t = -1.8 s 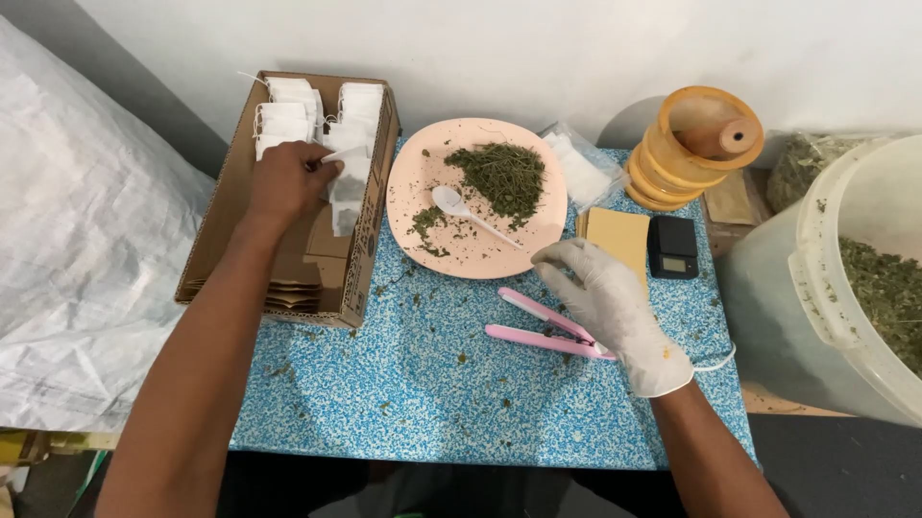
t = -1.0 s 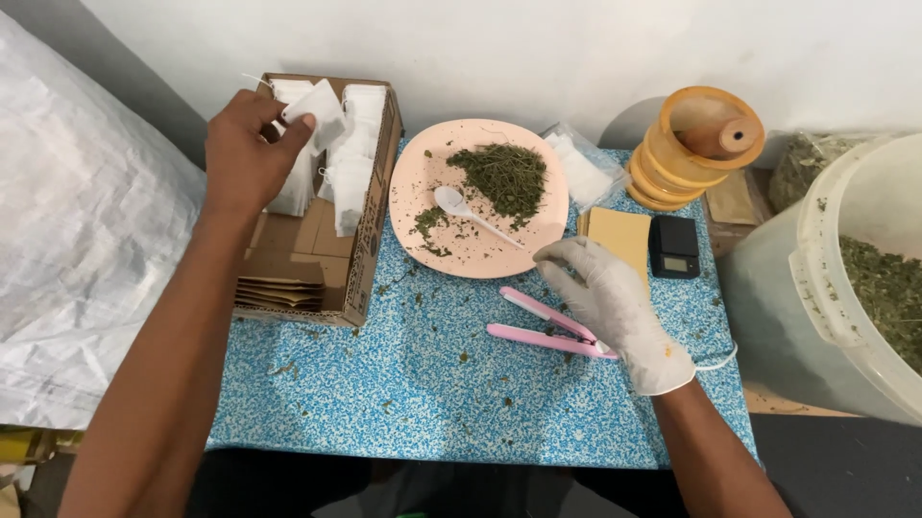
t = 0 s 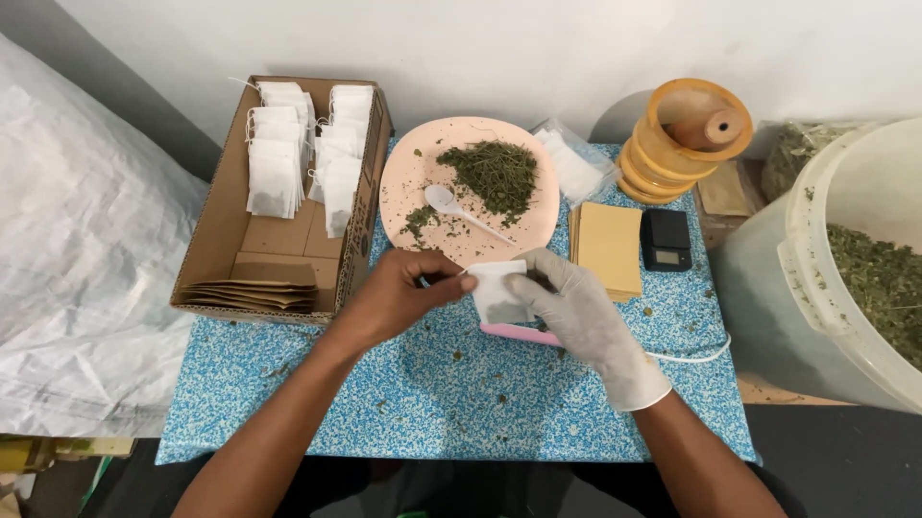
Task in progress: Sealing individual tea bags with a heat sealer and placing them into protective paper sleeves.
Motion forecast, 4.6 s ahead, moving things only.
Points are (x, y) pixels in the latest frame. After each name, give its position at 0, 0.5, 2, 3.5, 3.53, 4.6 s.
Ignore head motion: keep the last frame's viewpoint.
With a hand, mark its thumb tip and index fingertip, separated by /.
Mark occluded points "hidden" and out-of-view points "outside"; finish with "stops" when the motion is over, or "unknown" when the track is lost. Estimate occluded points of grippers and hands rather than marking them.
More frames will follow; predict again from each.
white filled tea bag: (500, 292) (509, 288) (450, 289) (489, 322) (490, 322) (481, 297)
pink heat sealer: (537, 335) (537, 335) (544, 312) (522, 306) (523, 306) (518, 289)
left hand: (468, 284)/(472, 284) (463, 304)/(456, 295) (441, 299)/(429, 231) (481, 327)/(478, 257) (480, 326)/(479, 257) (473, 313)/(441, 257)
right hand: (508, 282)/(503, 277) (499, 281)/(503, 273) (543, 340)/(548, 299) (519, 318)/(503, 289) (519, 318)/(504, 289) (510, 304)/(507, 280)

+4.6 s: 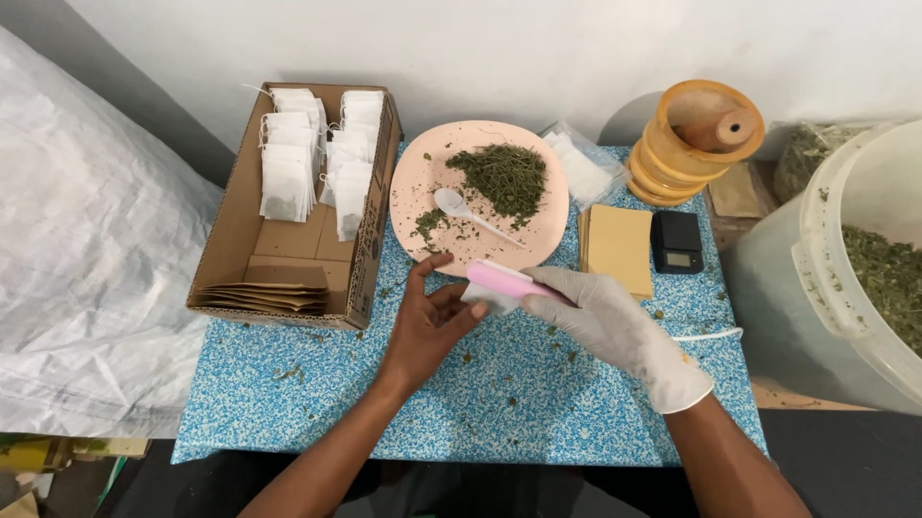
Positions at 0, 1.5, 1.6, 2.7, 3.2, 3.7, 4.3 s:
left hand: (484, 313)/(451, 258) (506, 277)/(507, 287) (508, 275)/(512, 280) (507, 284)/(513, 281) (509, 286)/(518, 281) stops
right hand: (520, 305)/(516, 281) (523, 293)/(527, 258) (523, 292)/(529, 256) (526, 291)/(529, 253) (524, 292)/(528, 262) stops

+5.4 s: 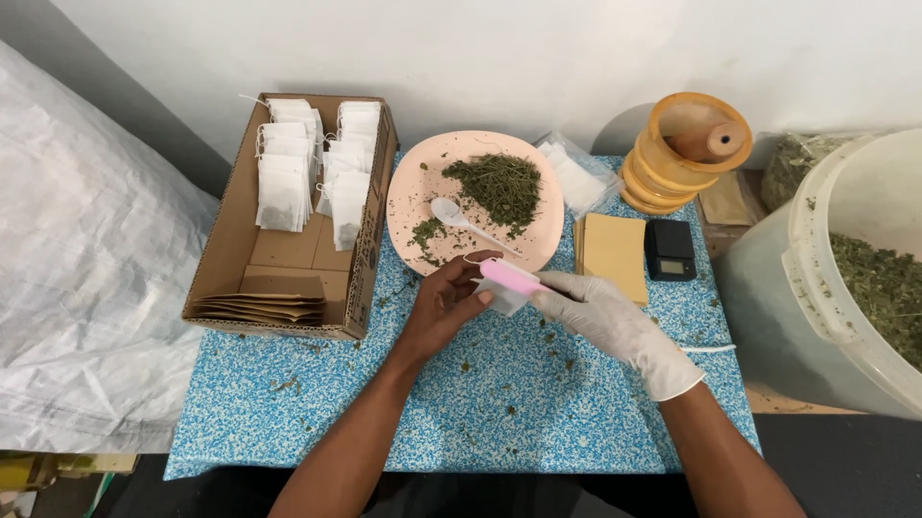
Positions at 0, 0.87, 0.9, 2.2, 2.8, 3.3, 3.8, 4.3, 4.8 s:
white filled tea bag: (503, 292) (493, 323) (493, 323) (501, 303) (495, 300) stops
pink heat sealer: (533, 285) (529, 313) (529, 313) (534, 290) (532, 288) stops
left hand: (491, 294)/(497, 260) (474, 269)/(501, 274) (475, 270)/(502, 275) (499, 299)/(501, 259) (503, 300)/(504, 261) (505, 300)/(514, 281) (506, 297)/(517, 286) stops
right hand: (534, 294)/(526, 278) (522, 328)/(517, 306) (522, 328)/(517, 306) (527, 304)/(524, 278) (528, 304)/(528, 274) (524, 299)/(529, 271) stops

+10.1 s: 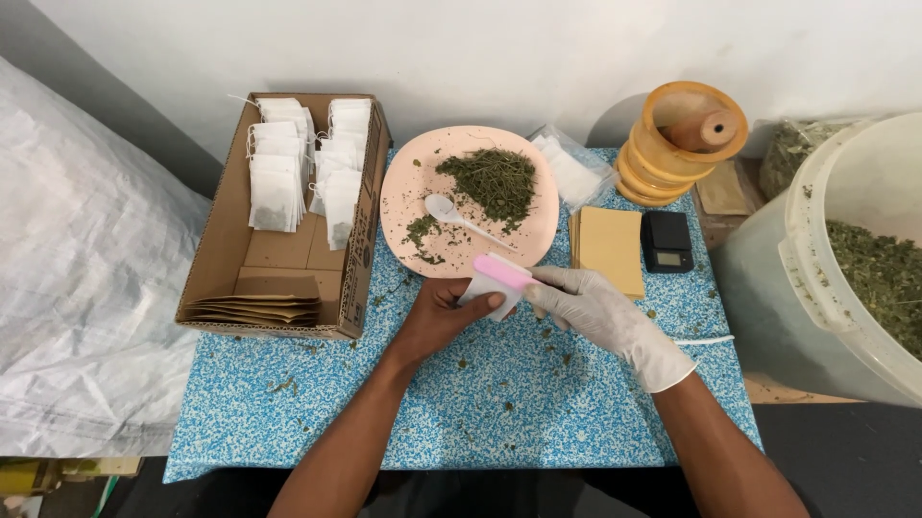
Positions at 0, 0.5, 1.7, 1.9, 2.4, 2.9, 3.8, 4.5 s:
white filled tea bag: (491, 292) (492, 292) (488, 294) (488, 294) (487, 295) (487, 295) (456, 264) (456, 264)
pink heat sealer: (530, 282) (531, 282) (526, 282) (525, 282) (523, 282) (522, 283) (542, 315) (536, 327)
left hand: (501, 301)/(510, 290) (501, 300)/(510, 290) (500, 297)/(508, 290) (500, 296)/(510, 289) (498, 292)/(507, 288) (498, 293)/(507, 280) (465, 262)/(469, 263) (467, 261)/(472, 263)
right hand: (524, 288)/(515, 271) (525, 289)/(517, 272) (520, 298)/(524, 265) (519, 297)/(523, 263) (517, 298)/(520, 262) (516, 301)/(516, 262) (535, 344)/(535, 301) (527, 357)/(534, 304)

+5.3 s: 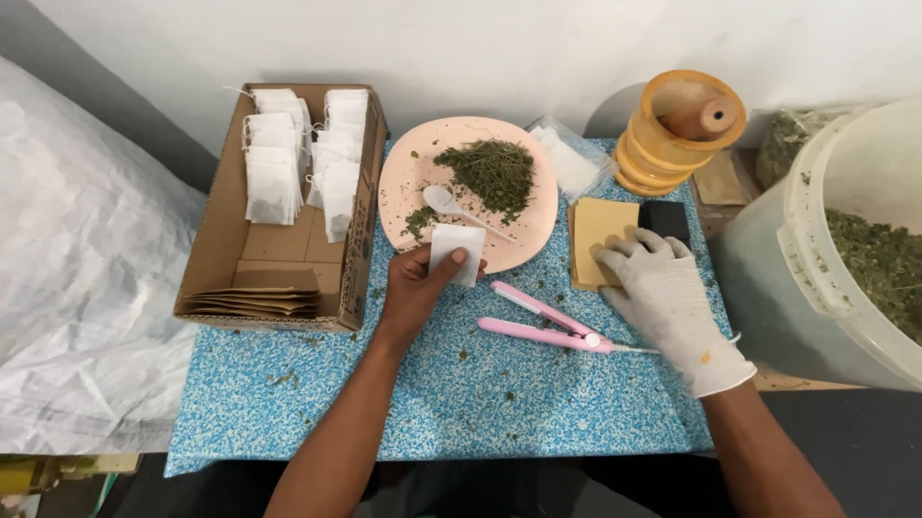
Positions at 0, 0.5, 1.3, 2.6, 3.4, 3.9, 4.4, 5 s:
white filled tea bag: (457, 255) (459, 256) (467, 278) (497, 305) (488, 307) (506, 279) (559, 240) (530, 299)
brown paper sleeve: (606, 242) (607, 257) (578, 258) (516, 313) (508, 276) (495, 272) (481, 270) (480, 281)
left hand: (469, 251)/(475, 258) (468, 254)/(473, 251) (472, 282)/(486, 272) (513, 311)/(525, 308) (498, 306)/(511, 298) (491, 292)/(499, 276) (448, 268)/(470, 261) (489, 279)/(489, 247)
right hand: (602, 291)/(600, 259) (603, 291)/(615, 281) (626, 247)/(598, 248) (495, 312)/(464, 245) (504, 290)/(476, 257) (531, 287)/(506, 278) (536, 255)/(537, 249) (513, 280)/(515, 278)

